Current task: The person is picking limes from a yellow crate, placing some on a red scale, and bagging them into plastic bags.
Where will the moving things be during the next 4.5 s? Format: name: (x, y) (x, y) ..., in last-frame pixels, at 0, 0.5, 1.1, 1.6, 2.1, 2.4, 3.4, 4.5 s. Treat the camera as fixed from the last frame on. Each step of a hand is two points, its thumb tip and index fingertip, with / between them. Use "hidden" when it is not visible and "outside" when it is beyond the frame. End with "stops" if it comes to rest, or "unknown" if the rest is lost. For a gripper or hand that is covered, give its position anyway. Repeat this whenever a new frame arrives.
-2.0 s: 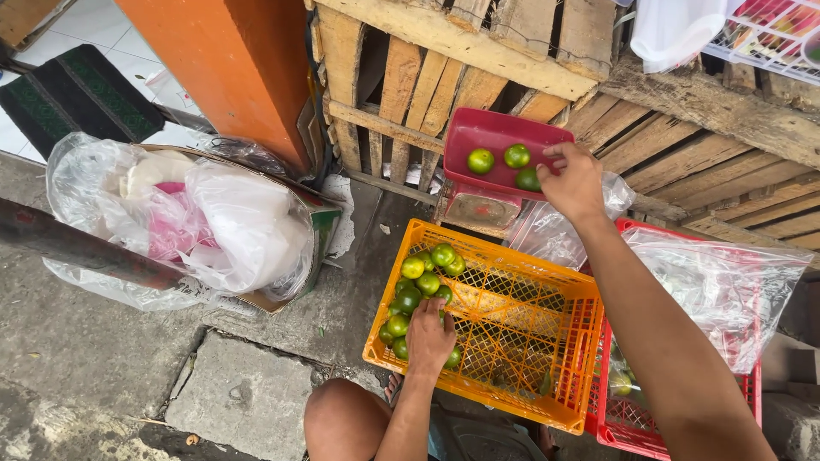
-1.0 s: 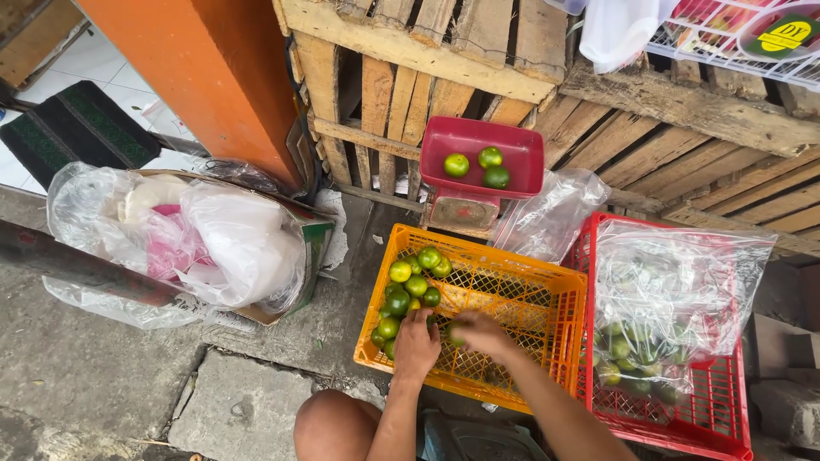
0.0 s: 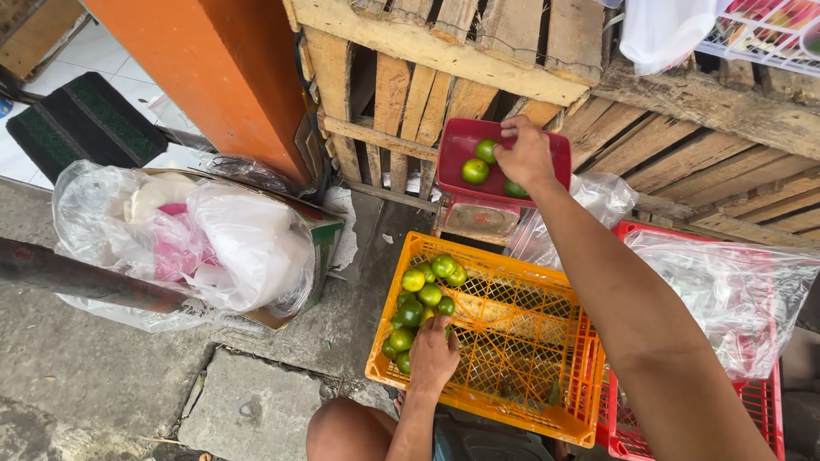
light green lime: hidden hidden hidden (471, 319) (471, 319) (471, 319) (519, 178) (500, 181)
large dark green lime: (410, 312) (410, 312) (443, 329) (469, 341) (496, 343) (506, 318) (520, 387) (520, 387)
left hand: (452, 333)/(449, 318) (440, 322)/(439, 305) (421, 336)/(415, 302) (464, 363)/(456, 321) (458, 346)/(462, 331) (451, 339)/(451, 326) (449, 336)/(448, 322) (453, 354)/(451, 337)
right hand: (496, 149)/(502, 127) (476, 280)/(469, 278) (448, 345)/(436, 324) (479, 351)/(481, 324) (486, 350)/(489, 335) (491, 316)/(495, 312) (509, 200)/(522, 168) (470, 362)/(458, 334)

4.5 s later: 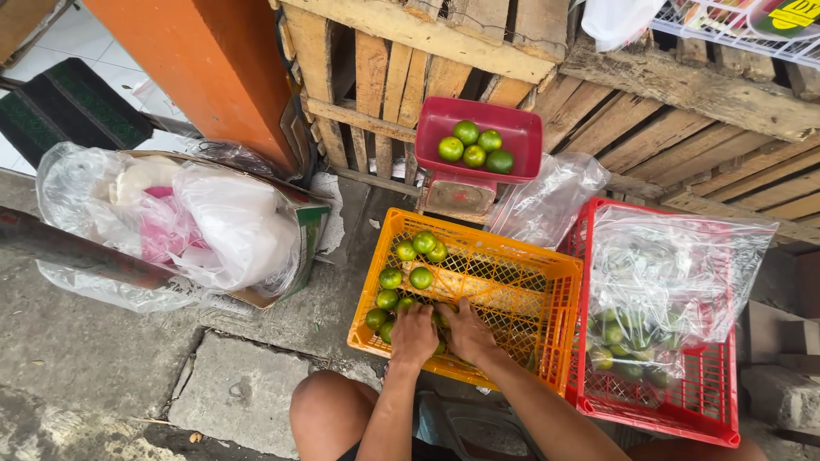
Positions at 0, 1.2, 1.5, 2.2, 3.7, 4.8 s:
large dark green lime: (487, 341) (487, 341) (489, 351) (484, 231) (437, 123) (437, 123)
green lime: (465, 346) (465, 346) (465, 346) (465, 346) (465, 346) (495, 314)
green lime: (440, 342) (440, 342) hidden hidden hidden (456, 334)
right hand: (449, 332)/(439, 306) (535, 208)/(524, 210) (483, 365)/(480, 337) (478, 234)/(472, 226) (495, 202)/(488, 198) (484, 321)/(488, 304)

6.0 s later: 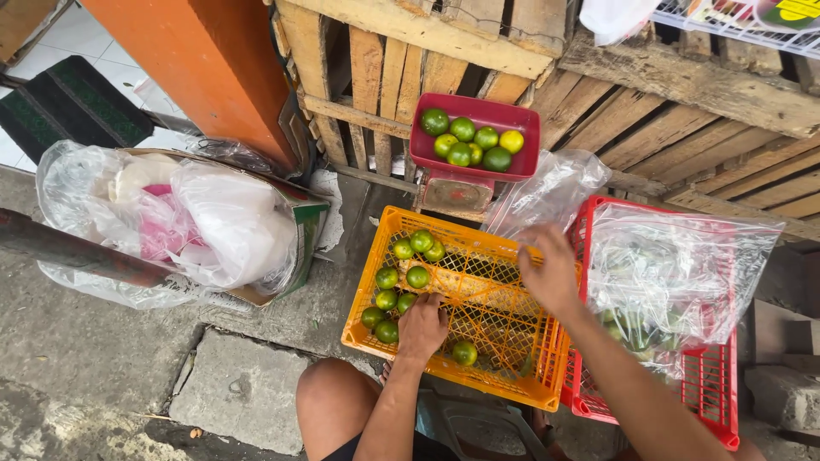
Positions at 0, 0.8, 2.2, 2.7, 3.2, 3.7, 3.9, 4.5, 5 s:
green lime: (464, 352) (468, 355) (427, 343) stops
left hand: (440, 308)/(440, 296) (465, 353)/(464, 352) (410, 302)/(416, 280) (390, 316)/(389, 300) (415, 324)/(400, 309) (410, 315)/(396, 318) (409, 317)/(397, 321) stops
right hand: (523, 246)/(515, 238) (481, 392)/(492, 384) (479, 395)/(491, 381) (478, 394)/(486, 377) (477, 393)/(487, 378) (521, 289)/(530, 269) (524, 239)/(539, 230) (528, 244)/(552, 229) (492, 225)/(470, 228)

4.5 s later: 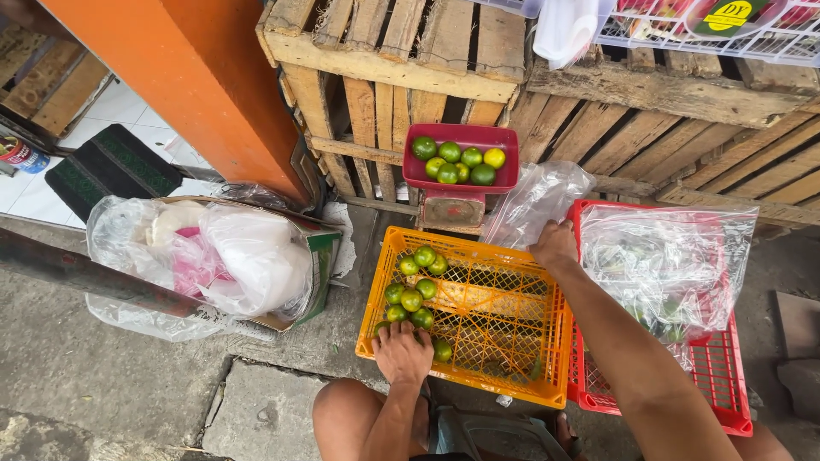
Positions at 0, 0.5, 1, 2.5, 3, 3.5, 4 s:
clear plastic zip bag: (533, 204) (536, 198) (540, 202) (665, 165) (559, 275) (530, 317) (525, 330)
left hand: (422, 329)/(409, 331) (420, 330)/(409, 332) (418, 331)/(409, 330) (418, 328)/(412, 329) (528, 361)/(523, 341) (502, 360)/(502, 345) (471, 336)/(432, 292)
right hand: (529, 249)/(550, 233) (493, 234)/(473, 239) (498, 242)/(482, 251) (727, 154)/(725, 163) (535, 377)/(550, 380) (549, 385)/(542, 382) (593, 406)/(564, 397)

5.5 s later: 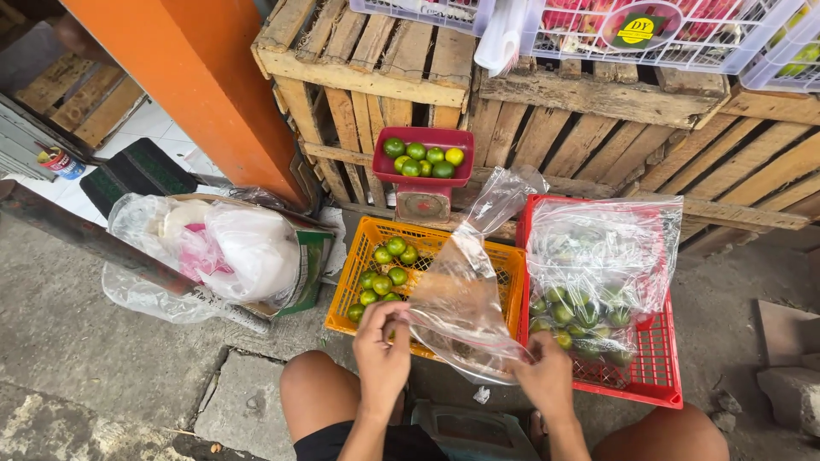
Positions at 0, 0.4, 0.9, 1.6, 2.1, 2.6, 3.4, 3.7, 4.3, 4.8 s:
clear plastic zip bag: (459, 307) (460, 326) (466, 354) (477, 322) (480, 350) (477, 338) (475, 355) (476, 339) (479, 332) (489, 349)
left hand: (403, 323)/(410, 307) (392, 330)/(393, 321) (400, 330)/(399, 334) (402, 320)/(401, 319) (422, 332)/(418, 336) (418, 336)/(413, 321) (410, 329)/(411, 331) (401, 322)/(399, 317) (408, 338)/(406, 326) (422, 345)/(417, 344)
right hand: (501, 362)/(524, 353) (543, 353)/(539, 341) (546, 359)/(539, 352) (564, 333)/(563, 325) (561, 346)/(559, 340) (552, 358)/(559, 320) (553, 354)/(545, 341) (565, 350)/(569, 352) (567, 351)/(560, 329) (569, 347)/(565, 336)

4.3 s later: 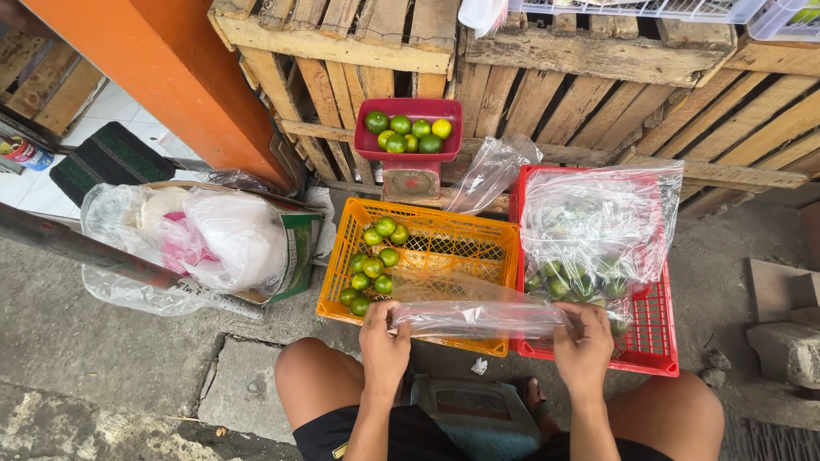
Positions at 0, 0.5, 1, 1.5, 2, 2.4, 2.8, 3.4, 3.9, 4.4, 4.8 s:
clear plastic zip bag: (474, 312) (485, 327) (478, 321) (475, 306) (486, 310) (487, 310) (492, 330) (488, 346) (482, 319) (479, 322) (484, 326)
left hand: (402, 322)/(399, 309) (416, 327)/(412, 326) (396, 311)/(395, 311) (406, 320)/(398, 306) (425, 335)/(419, 322) (413, 334)/(415, 315) (418, 337)/(414, 321) (419, 327)/(421, 339) (424, 332)/(413, 328) (435, 334)/(428, 313) (445, 333)/(453, 309)
right hand: (564, 327)/(557, 305) (565, 321)/(562, 310) (569, 314)/(565, 315) (569, 323)/(563, 303) (567, 321)/(567, 296) (573, 320)/(577, 305) (572, 322)/(569, 300) (570, 336)/(557, 333) (556, 335)/(559, 295) (532, 336)/(532, 303) (542, 320)/(548, 305)

